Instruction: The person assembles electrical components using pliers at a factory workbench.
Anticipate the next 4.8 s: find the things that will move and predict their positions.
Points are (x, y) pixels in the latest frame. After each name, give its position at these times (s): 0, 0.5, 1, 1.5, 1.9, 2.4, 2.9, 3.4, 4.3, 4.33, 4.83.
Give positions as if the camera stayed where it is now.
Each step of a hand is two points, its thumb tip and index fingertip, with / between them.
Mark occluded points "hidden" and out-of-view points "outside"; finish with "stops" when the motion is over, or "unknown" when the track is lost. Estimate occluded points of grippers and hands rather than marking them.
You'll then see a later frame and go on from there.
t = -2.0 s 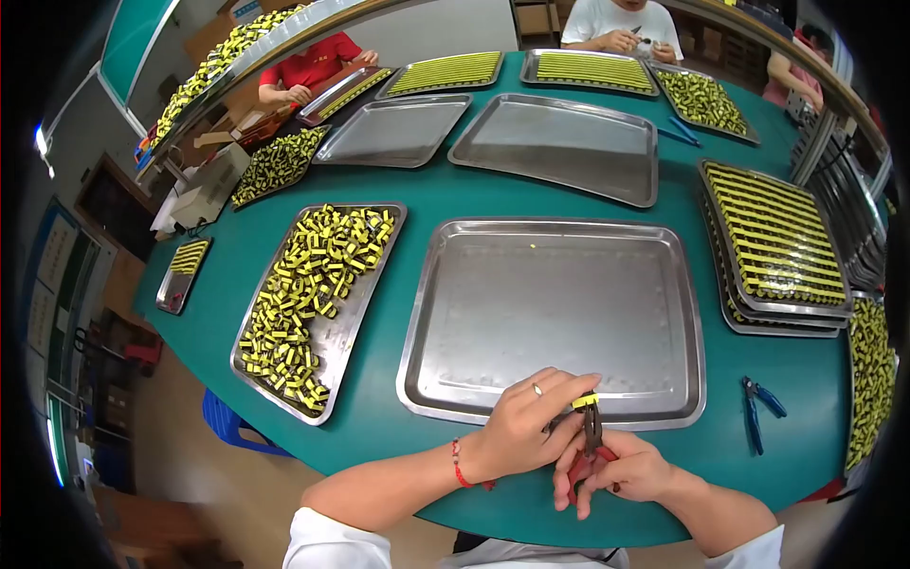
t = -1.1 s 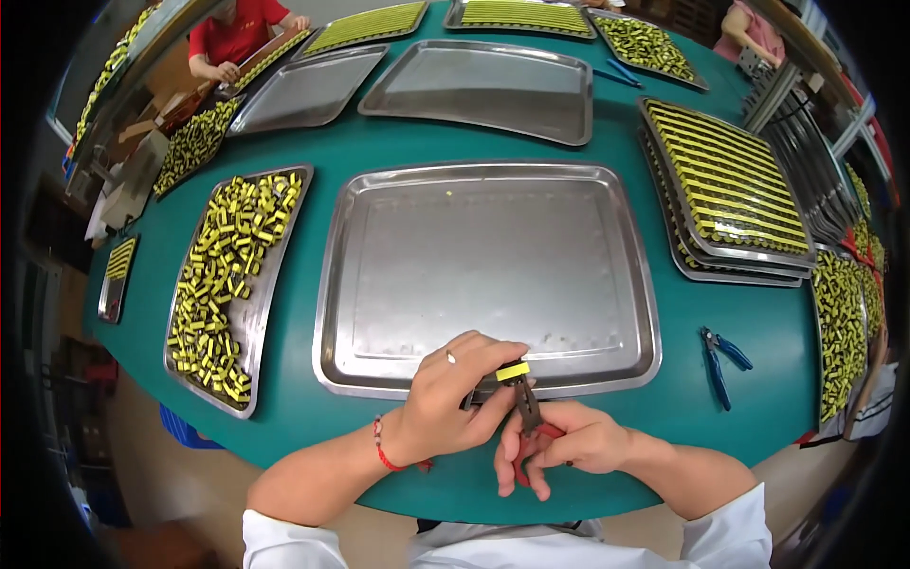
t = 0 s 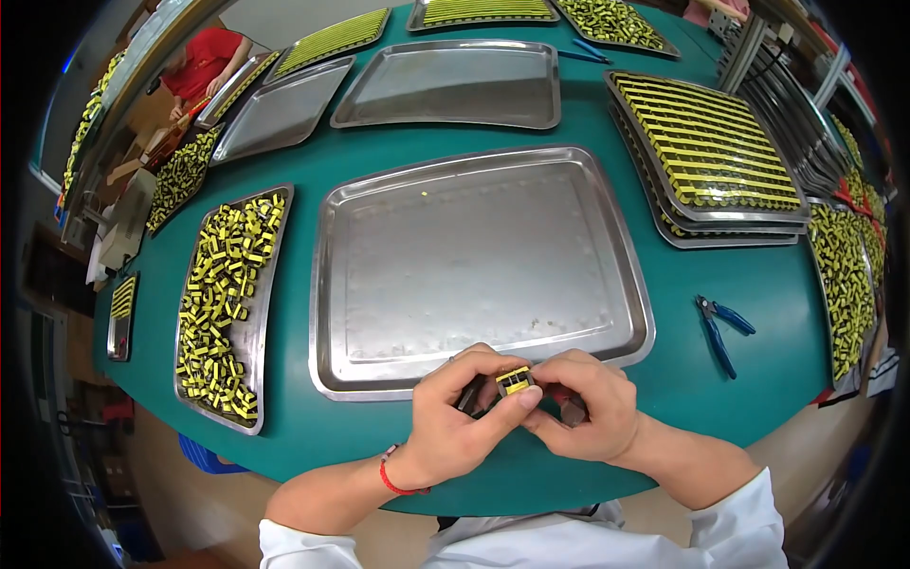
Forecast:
red-handled needle-nose pliers: (569, 407) (590, 413) (564, 416) (557, 416) (550, 394) (579, 376) (586, 379) (584, 383) (568, 392) stops
dark gray metal block: (471, 394) (473, 382) (478, 393) (486, 392) (485, 406) (470, 389) (466, 384) (464, 374) hidden hidden hidden
small yellow and black transformer: (515, 381) (532, 392) (507, 398) (506, 401) (500, 389) (483, 377) (467, 365) hidden hidden hidden (507, 392)
left hand: (532, 396)/(526, 366) (422, 323)/(505, 305) (445, 365)/(539, 325) (465, 365)/(541, 330) (488, 344)/(536, 321) (472, 345)/(503, 307) (464, 335)/(495, 295) (480, 362)/(485, 289) (525, 412)/(548, 328) (525, 413)/(546, 327) (532, 391)/(546, 330)
right hand: (517, 407)/(539, 370) (531, 421)/(541, 370) (515, 417)/(520, 378) (509, 422)/(515, 387) (502, 409)/(508, 373) (538, 385)/(528, 363) (538, 393)/(538, 379) (533, 400)/(533, 386) (521, 409)/(515, 376) (522, 408)/(516, 376) (520, 401)/(518, 379)

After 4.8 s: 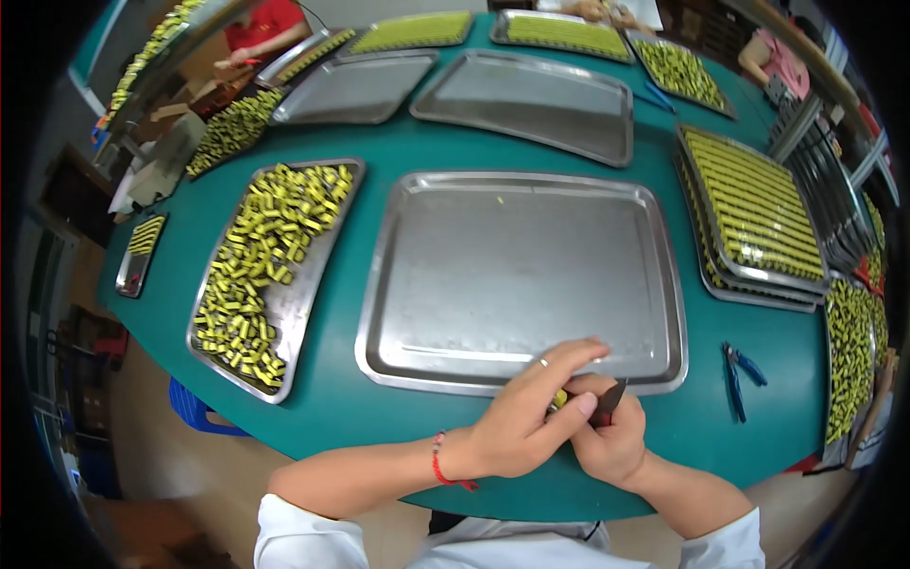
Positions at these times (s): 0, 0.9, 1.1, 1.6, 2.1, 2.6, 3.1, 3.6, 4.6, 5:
red-handled needle-nose pliers: (604, 407) (440, 183) (431, 175) (479, 299) (502, 391) (566, 360) (574, 405) (565, 431) stops
dark gray metal block: hidden (408, 219) (407, 210) (422, 232) (443, 263) (474, 308) (497, 360) (498, 383) (510, 391) (505, 394)
small yellow and black transformer: (559, 400) (438, 198) (433, 195) (421, 185) stops
small yellow and black transformer: hidden hidden hidden hidden hidden (495, 239) (532, 344) (541, 368) (540, 379) (538, 376)
left hand: (584, 401)/(603, 348) (409, 241)/(402, 233) (408, 235)/(404, 227) (356, 212)/(356, 204) (312, 218)/(309, 210) (480, 245)/(489, 230) (544, 359)/(543, 322) (538, 381)/(545, 347) (517, 386)/(549, 354) (519, 383)/(547, 348)
right hand: (561, 411)/(565, 390) (437, 206)/(451, 189) (431, 194)/(444, 178) (456, 316)/(463, 304) (503, 410)/(496, 399) (563, 415)/(542, 382) (576, 455)/(542, 423) (578, 474)/(541, 460) (570, 469)/(541, 456) (576, 467)/(546, 454)

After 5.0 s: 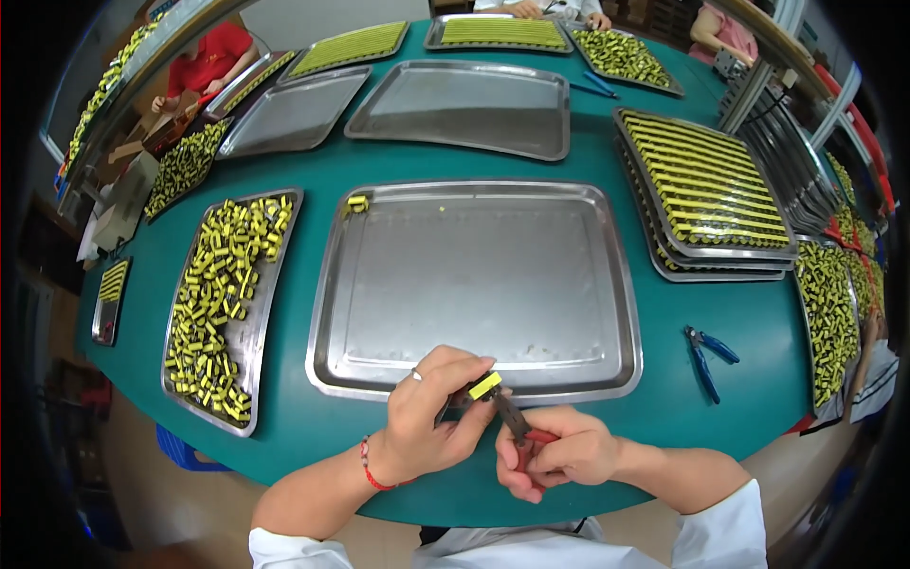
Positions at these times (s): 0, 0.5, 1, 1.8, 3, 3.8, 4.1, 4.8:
dark gray metal block: (454, 407) (453, 396) (457, 405) (458, 395) (454, 401) (446, 396) (446, 396) (451, 383)
small yellow and black transformer: (485, 385) (486, 378) (491, 389) (488, 379) (483, 386) (480, 381) (479, 378) (483, 366)
left hand: (469, 393)/(487, 358) (491, 389)/(489, 355) (502, 400)/(498, 369) (499, 392)/(495, 356) (488, 396)/(487, 374) (485, 391)/(483, 369) (486, 389)/(482, 366) (493, 375)/(483, 351)
right hand: (539, 471)/(505, 461) (539, 468)/(501, 466) (531, 465)/(509, 451) (535, 460)/(504, 452) (525, 458)/(500, 453) (519, 462)/(488, 449) (519, 465)/(487, 453) (528, 463)/(494, 455)

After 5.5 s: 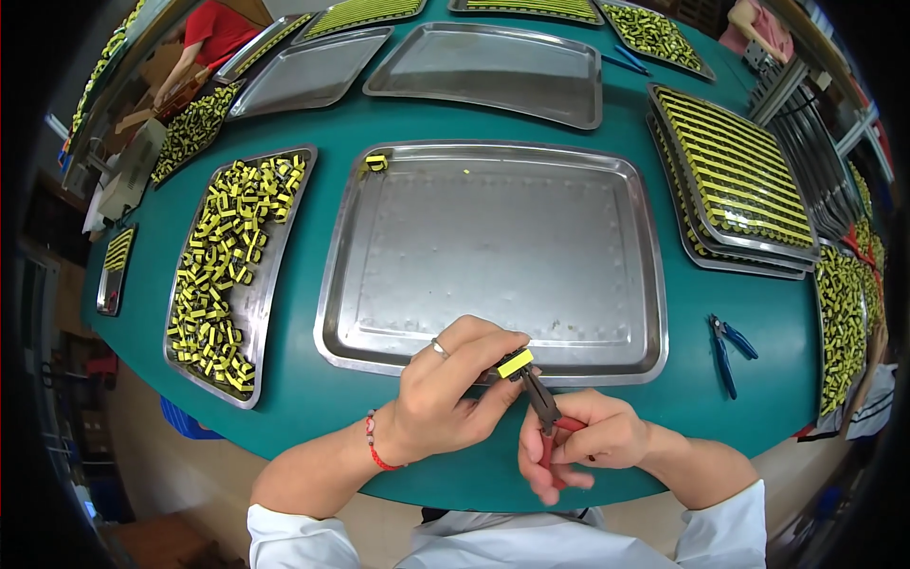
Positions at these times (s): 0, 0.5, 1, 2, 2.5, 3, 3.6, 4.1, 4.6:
red-handled needle-nose pliers: (549, 415) (544, 422) (557, 412) (570, 395) (561, 399) (590, 368) (578, 373) (570, 394) (568, 391)
dark gray metal block: (483, 378) (470, 375) (469, 372) (488, 372) (499, 381) (490, 385) (479, 355) (495, 370) (513, 387)
small yellow and black transformer: (515, 364) (507, 353) (513, 356) (523, 387) (516, 390) (498, 366) (511, 384) (522, 399) hidden
left hand: (514, 371)/(523, 339) (516, 363)/(513, 329) (516, 371)/(517, 339) (438, 322)/(543, 316) (481, 360)/(560, 336) (491, 324)/(536, 309) (511, 357)/(512, 296) (538, 409)/(560, 329) (547, 415)/(542, 310)
right hand: (564, 459)/(539, 455) (566, 466)/(525, 462) (555, 450)/(532, 442) (521, 409)/(531, 364) (515, 412)/(525, 372) (550, 382)/(546, 349) (548, 386)/(541, 362) (522, 414)/(527, 380) (531, 408)/(524, 380)

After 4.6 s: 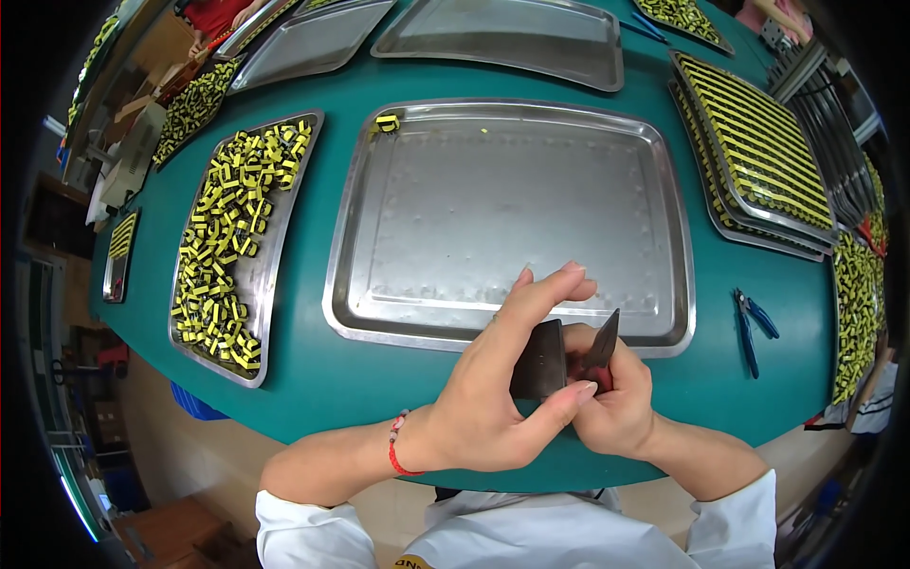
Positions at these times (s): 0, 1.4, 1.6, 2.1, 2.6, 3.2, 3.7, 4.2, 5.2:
red-handled needle-nose pliers: (596, 364) (542, 360) (537, 355) (568, 355) (621, 358) (627, 411) (609, 385) (655, 321) (477, 120)
small yellow and black transformer: hidden (514, 358) (509, 356) (542, 352) (578, 347) (588, 366) (575, 347) (615, 302) (454, 135)
left hand: (576, 390)/(573, 275) (493, 343)/(532, 291) (496, 339)/(525, 284) (535, 329)/(560, 300) (507, 301)/(528, 286) (580, 390)/(598, 332) (571, 368)/(578, 330) (550, 355)/(537, 320) (560, 348)/(550, 328)
right hand: (556, 382)/(549, 352) (511, 381)/(529, 357) (507, 380)/(523, 358) (534, 375)/(536, 331) (558, 370)/(584, 333) (572, 375)/(607, 362) (573, 368)/(591, 346) (599, 319)/(620, 293) (464, 145)/(484, 133)

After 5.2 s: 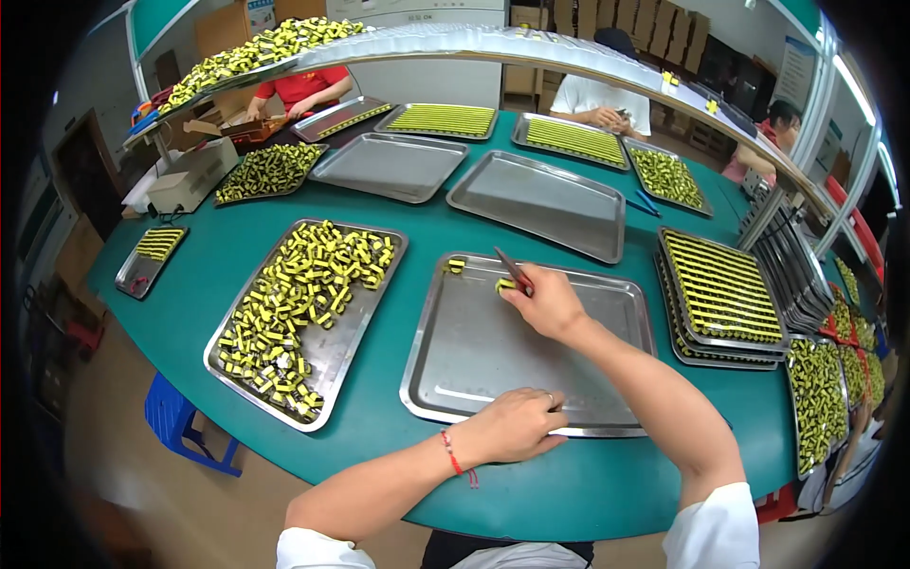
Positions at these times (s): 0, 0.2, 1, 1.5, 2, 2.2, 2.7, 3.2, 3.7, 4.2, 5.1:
red-handled needle-nose pliers: (519, 277) (475, 261) (608, 320) (532, 469) (528, 470) (535, 468) (586, 446) (581, 466) stops
dark gray metal block: hidden hidden hidden hidden hidden hidden (527, 403) (529, 421) (531, 441) stops
small yellow and black transformer: (505, 286) (467, 272) stops
small yellow and black transformer: hidden hidden hidden hidden hidden hidden (557, 398) (560, 415) (565, 424) stops
left hand: (560, 436)/(554, 422) (560, 440)/(552, 428) (532, 392)/(531, 385) (346, 267)/(350, 255) (360, 252)/(350, 245) (379, 228)/(369, 222) (558, 405)/(559, 379) (564, 433)/(563, 395) (548, 435)/(567, 407) stops
right hand: (508, 294)/(521, 288) (471, 276)/(484, 270) (574, 325)/(576, 321) (522, 479)/(526, 474) (523, 480)/(525, 475) (522, 482)/(522, 475) (584, 477)/(563, 456) (585, 492)/(564, 485) (579, 494)/(562, 484) (579, 496)/(561, 486) (587, 494)/(569, 486)

